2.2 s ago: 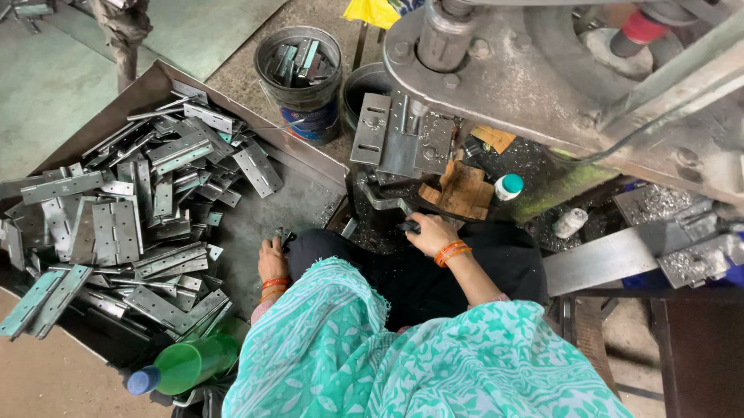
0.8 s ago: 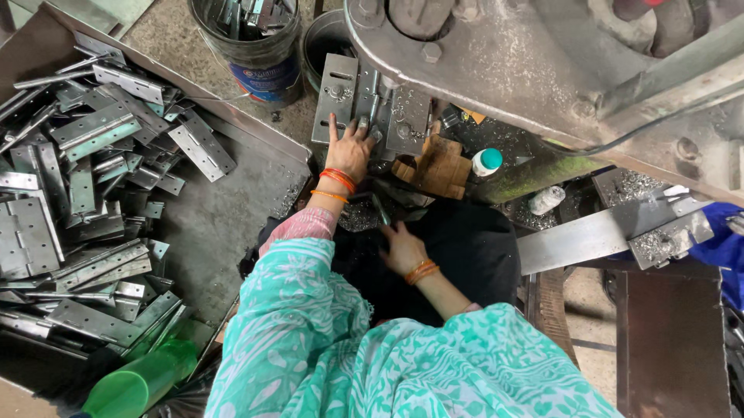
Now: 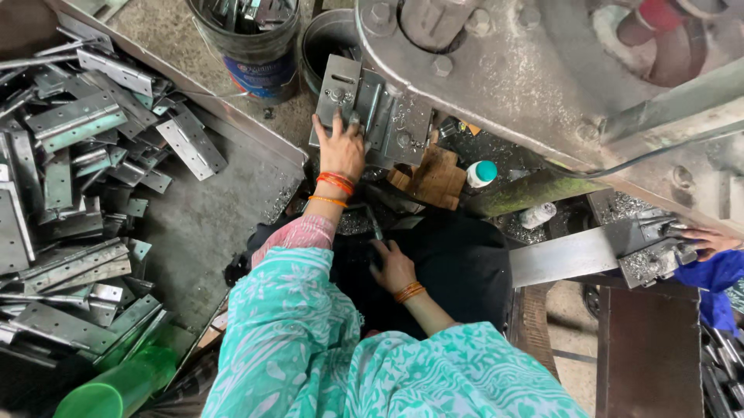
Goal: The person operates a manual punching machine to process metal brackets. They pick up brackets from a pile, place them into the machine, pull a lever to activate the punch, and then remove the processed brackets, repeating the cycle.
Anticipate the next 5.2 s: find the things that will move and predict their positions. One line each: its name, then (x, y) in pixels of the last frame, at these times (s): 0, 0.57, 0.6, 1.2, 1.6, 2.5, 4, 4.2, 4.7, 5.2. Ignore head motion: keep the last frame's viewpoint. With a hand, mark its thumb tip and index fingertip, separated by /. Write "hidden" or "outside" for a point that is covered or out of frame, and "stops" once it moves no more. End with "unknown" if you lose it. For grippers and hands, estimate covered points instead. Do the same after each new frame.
steel hinge with holes: (373, 110) (376, 114) (372, 113) (367, 127) (378, 109) (384, 107) (415, 167) (391, 171) (377, 143) (382, 136)
left hand: (364, 142)/(358, 133) (370, 132)/(366, 126) (370, 130)/(366, 124) (370, 145)/(363, 127) (378, 133)/(371, 119) (381, 128)/(373, 116) (380, 167)/(380, 158) (359, 160)/(350, 142) (367, 181)/(367, 159) (368, 178)/(370, 158)
right hand: (371, 265)/(372, 239) (375, 253)/(378, 226) (376, 254)/(378, 227) (367, 258)/(374, 235) (379, 272)/(380, 246) (378, 273)/(379, 245) (428, 185)/(431, 177) (419, 193)/(420, 181) (382, 226)/(384, 194) (386, 265)/(389, 233)

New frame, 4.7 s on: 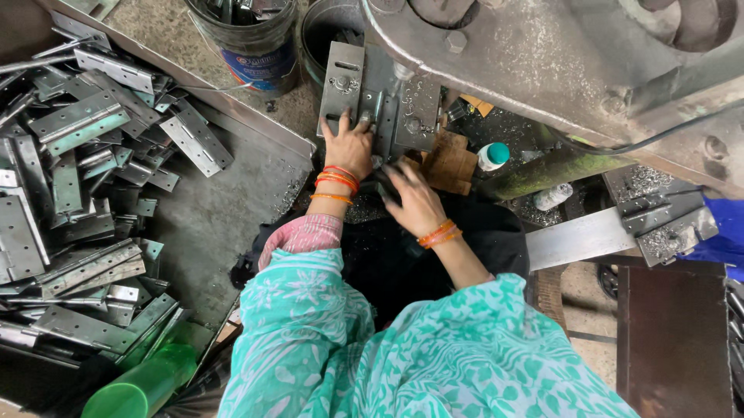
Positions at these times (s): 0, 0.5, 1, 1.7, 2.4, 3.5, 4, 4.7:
bent metal lever with black grip: (382, 189) (387, 197) (387, 210) (388, 204) (389, 212) (384, 196) (382, 205) (369, 188)
steel hinge with holes: (378, 116) (383, 110) (381, 104) (382, 88) (383, 89) (382, 68) (371, 60) (370, 72)
left hand: (370, 156)/(369, 134) (371, 154)/(371, 133) (371, 140)/(372, 130) (380, 123)/(373, 115) (378, 125)/(373, 120) (384, 110)/(373, 99) (366, 105)/(356, 87) (220, 155)/(178, 156)
right hand: (387, 200)/(388, 167) (392, 239)/(394, 207) (388, 255)/(385, 229) (389, 245)/(389, 221) (386, 253)/(386, 228) (389, 236)/(392, 211) (384, 243)/(384, 215) (379, 226)/(381, 206)

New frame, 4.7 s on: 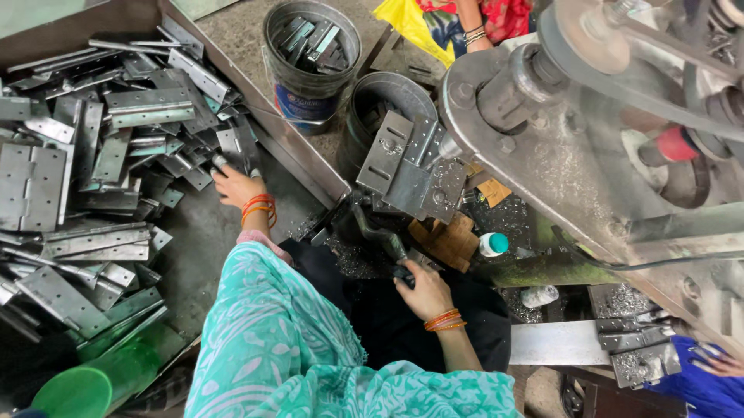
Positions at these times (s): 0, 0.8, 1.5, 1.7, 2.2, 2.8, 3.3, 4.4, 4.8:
bent metal lever with black grip: (393, 245) (400, 254) (402, 258) (401, 259) (404, 279) (395, 279) (400, 258) (400, 271) (402, 271)
steel hinge with holes: (237, 146) (291, 204) (412, 190) (414, 182) (431, 181) (424, 173) (428, 166) stops
left hand: (256, 173)/(218, 162) (286, 197)/(273, 178) (385, 220)/(393, 204) (385, 212)/(389, 201) (407, 212)/(403, 198) (408, 200)/(403, 191) (412, 189)/(409, 184) (414, 176)/(406, 165) (413, 183)/(406, 177)
right hand: (394, 283)/(400, 264) (391, 285)/(397, 267) (391, 289)/(398, 269) (389, 291)/(396, 269) (384, 319)/(392, 293) (383, 318)/(388, 292) (394, 298)/(404, 270) (388, 314)/(395, 288) (390, 314)/(398, 286)

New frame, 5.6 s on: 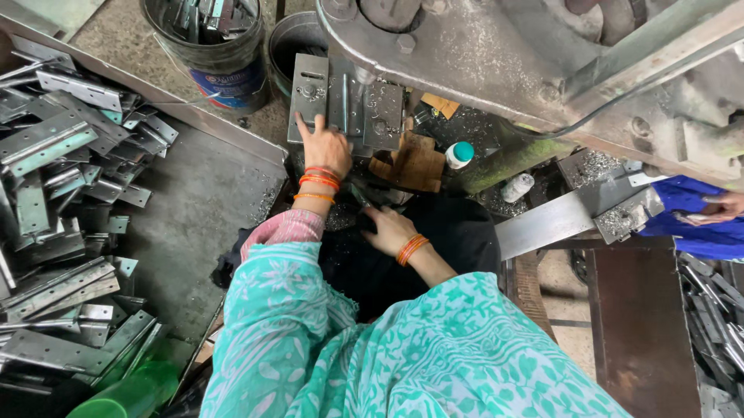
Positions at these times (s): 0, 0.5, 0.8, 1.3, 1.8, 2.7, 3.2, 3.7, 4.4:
bent metal lever with black grip: (359, 196) (359, 198) (362, 197) (358, 196) (357, 190) (362, 196) (362, 208) (362, 213) (365, 222)
steel hinge with holes: (345, 107) (346, 127) (342, 140) (360, 129) (346, 119) (344, 117) (346, 113) (345, 102) (351, 107)
left hand: (350, 145)/(335, 147) (345, 156)/(339, 155) (334, 161)/(335, 141) (313, 135)/(300, 112) (336, 155)/(339, 137) (344, 157)/(340, 137) (342, 148)/(337, 134) (347, 138)/(339, 128) (348, 138)/(341, 133)
right hand: (365, 234)/(365, 209) (364, 231)/(365, 208) (371, 206)/(377, 182) (385, 150)/(390, 142) (359, 200)/(359, 173) (368, 237)/(368, 214) (366, 243)/(364, 219) (365, 251)/(364, 227) (367, 262)/(364, 238)

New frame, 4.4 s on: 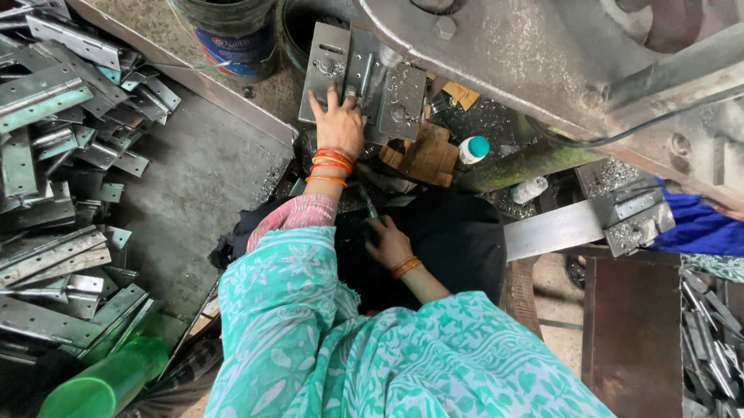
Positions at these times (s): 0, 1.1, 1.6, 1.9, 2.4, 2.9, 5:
bent metal lever with black grip: (369, 203) (365, 175) (370, 191) (370, 192) (361, 182) (341, 186) (350, 167)
steel hinge with holes: (366, 79) (363, 46) (363, 42) (364, 38) (346, 33) stops
left hand: (360, 114)/(352, 107) (362, 93)/(354, 81) (359, 84)/(350, 75) (363, 82)/(352, 71) (293, 119)/(283, 97) (164, 287)/(158, 282) unknown
right hand: (367, 245)/(366, 220) (371, 211)/(375, 185) (368, 224)/(370, 200) (370, 227)/(369, 203) (365, 217)/(363, 193) (356, 211)/(355, 192) (366, 199)/(366, 180)

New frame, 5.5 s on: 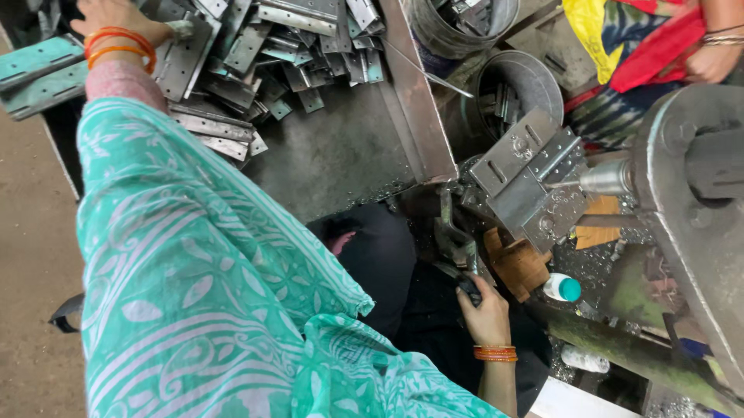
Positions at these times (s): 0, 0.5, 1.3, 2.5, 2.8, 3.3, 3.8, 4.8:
steel hinge with holes: hidden hidden hidden (368, 165) (371, 172) (427, 195) (482, 250) (482, 250)
greenish steel hinge: hidden hidden hidden (335, 106) (345, 100) (345, 100) (366, 102) (493, 177)
left hand: (179, 31)/outside (166, 32)/(130, 19) (194, 23)/(156, 11) (336, 145)/(335, 124) (345, 177)/(356, 165) (364, 159)/(384, 154) (374, 134)/(381, 108) (474, 222)/(486, 198)
right hand: (460, 290)/(471, 274) (458, 286)/(469, 271) (457, 282)/(466, 266) (445, 281)/(455, 266) (443, 281)/(453, 267) (452, 287)/(463, 271) (453, 290)/(462, 276) (437, 273)/(450, 262)

